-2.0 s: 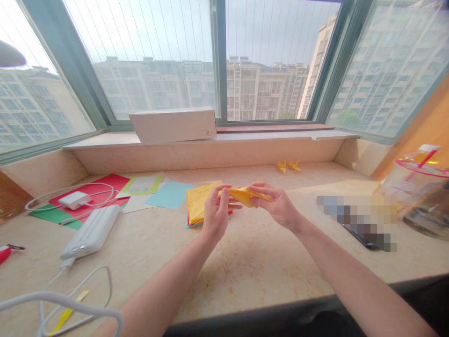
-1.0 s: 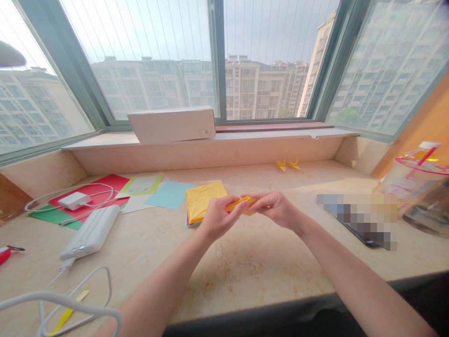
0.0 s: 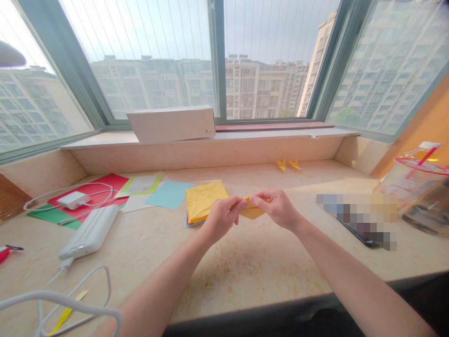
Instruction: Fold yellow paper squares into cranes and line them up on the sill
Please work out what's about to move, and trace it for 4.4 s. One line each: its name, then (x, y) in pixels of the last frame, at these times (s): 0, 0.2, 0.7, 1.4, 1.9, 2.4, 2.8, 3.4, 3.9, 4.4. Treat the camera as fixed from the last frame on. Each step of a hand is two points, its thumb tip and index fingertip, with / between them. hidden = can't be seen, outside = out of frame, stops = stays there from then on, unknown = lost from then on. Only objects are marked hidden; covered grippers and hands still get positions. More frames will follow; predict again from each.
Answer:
partly folded yellow paper crane: (250, 208) (250, 208) (247, 195) (244, 186) (241, 192) (244, 186) (241, 185) (243, 192) (245, 200) (243, 199)
left hand: (245, 203)/(246, 212) (244, 203)/(245, 214) (238, 194)/(239, 205) (239, 195)/(240, 196) (242, 195)/(240, 201) (239, 192)/(234, 183) (240, 192)/(235, 181) (238, 195)/(236, 184) (247, 202)/(242, 194) (244, 196)/(248, 202)
right hand: (250, 200)/(245, 203) (250, 199)/(245, 203) (252, 197)/(248, 183) (248, 198)/(242, 192) (246, 200)/(244, 196) (251, 193)/(255, 189) (249, 199)/(240, 193) (246, 204)/(241, 202) (249, 199)/(245, 195) (250, 195)/(247, 190)

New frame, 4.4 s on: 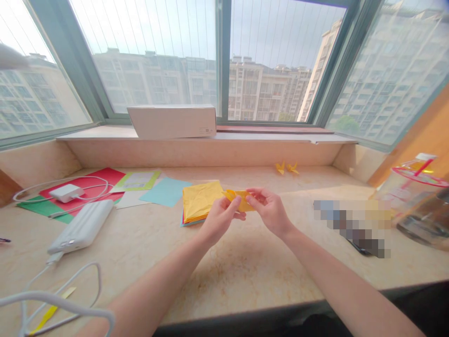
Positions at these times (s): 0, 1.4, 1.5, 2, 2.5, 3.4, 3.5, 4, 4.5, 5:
right hand: (248, 197)/(246, 192) (248, 202)/(245, 197) (248, 202)/(246, 198) (249, 202)/(245, 201) (249, 202)/(242, 203) (251, 198)/(247, 198) (251, 198)/(247, 198) (250, 195)/(249, 193) (250, 195)/(249, 193) (245, 201)/(244, 198)

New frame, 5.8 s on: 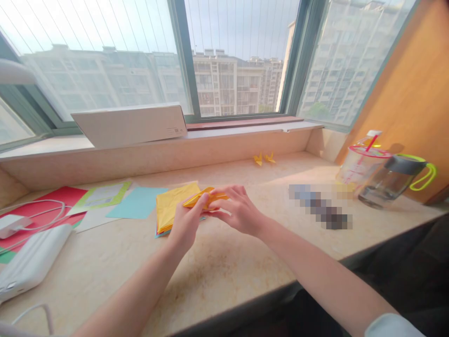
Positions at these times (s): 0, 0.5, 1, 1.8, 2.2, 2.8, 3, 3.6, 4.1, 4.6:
left hand: (210, 195)/(215, 195) (210, 197)/(216, 194) (216, 201)/(222, 195) (216, 201)/(222, 196) (217, 200)/(224, 196) (216, 201)/(221, 194) (216, 202)/(219, 194) (209, 197)/(211, 192) (210, 197)/(211, 194) (218, 202)/(220, 194)
right hand: (213, 213)/(210, 211) (217, 208)/(213, 208) (219, 201)/(219, 203) (222, 200)/(216, 199) (222, 199)/(216, 198) (222, 198)/(217, 196) (220, 199)/(216, 195) (219, 197)/(223, 190) (220, 193)/(228, 183) (220, 199)/(219, 197)

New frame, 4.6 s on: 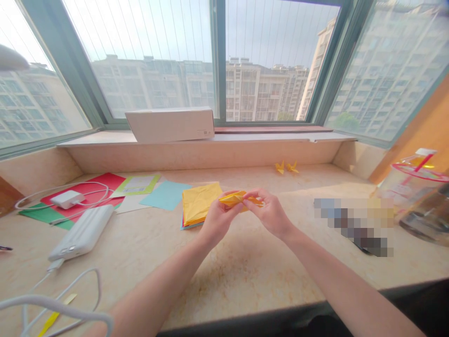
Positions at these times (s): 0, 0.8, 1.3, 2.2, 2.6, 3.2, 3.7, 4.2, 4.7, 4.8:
partly folded yellow paper crane: (237, 199) (233, 198) (234, 196) (239, 204) (240, 206) (241, 201) (242, 207) (243, 203) (243, 200) (244, 198)
left hand: (246, 203)/(246, 195) (242, 205)/(245, 195) (241, 202)/(233, 187) (241, 206)/(245, 200) (238, 204)/(242, 201) (237, 204)/(239, 206) (239, 207)/(242, 207) (238, 202)/(240, 198) (243, 201)/(243, 198) (245, 201)/(247, 201)
right hand: (245, 201)/(245, 198) (243, 207)/(240, 204) (246, 204)/(238, 198) (250, 204)/(240, 200) (246, 204)/(241, 202) (246, 200)/(243, 196) (246, 203)/(243, 203) (253, 195)/(248, 190) (247, 196)/(245, 187) (247, 197)/(245, 189)

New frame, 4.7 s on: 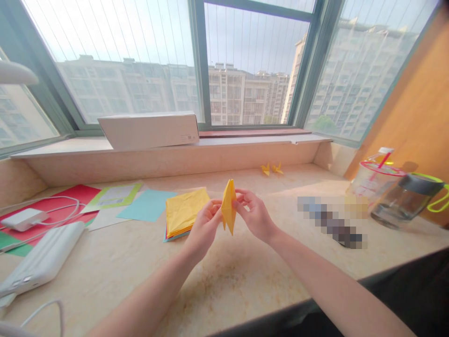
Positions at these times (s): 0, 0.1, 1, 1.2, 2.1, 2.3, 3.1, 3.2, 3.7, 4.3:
partly folded yellow paper crane: (229, 205) (229, 203) (224, 212) (218, 209) (221, 210) (222, 211) (216, 207) (216, 206) (216, 205) (220, 203)
left hand: (228, 206)/(228, 203) (229, 207)/(233, 206) (232, 209)/(234, 210) (227, 206)/(232, 211) (225, 205)/(229, 208) (228, 209)/(232, 212) (217, 203)/(218, 200) (217, 203)/(218, 200) (221, 205)/(222, 201) (228, 209)/(226, 196)
right hand: (232, 201)/(230, 192) (232, 202)/(230, 193) (232, 206)/(230, 206) (230, 211)/(223, 208) (230, 205)/(228, 204) (230, 205)/(230, 202) (225, 217)/(221, 216) (225, 218)/(220, 215) (227, 212)/(224, 213) (232, 207)/(230, 201)

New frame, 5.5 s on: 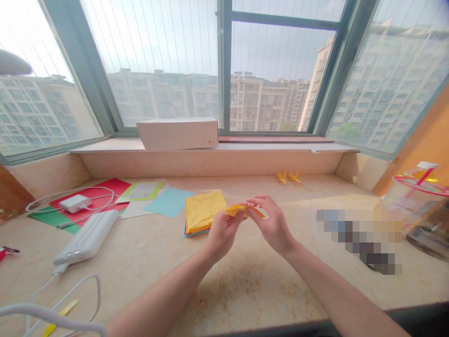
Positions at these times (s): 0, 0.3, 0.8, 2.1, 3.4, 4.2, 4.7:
partly folded yellow paper crane: (239, 209) (237, 207) (236, 206) (236, 204) (246, 200) (245, 215) (246, 214)
left hand: (248, 211)/(250, 208) (248, 211)/(244, 200) (248, 210)/(250, 208) (247, 211)/(250, 205) (246, 210)/(252, 209) (243, 212)/(245, 216) (245, 214)/(245, 213)

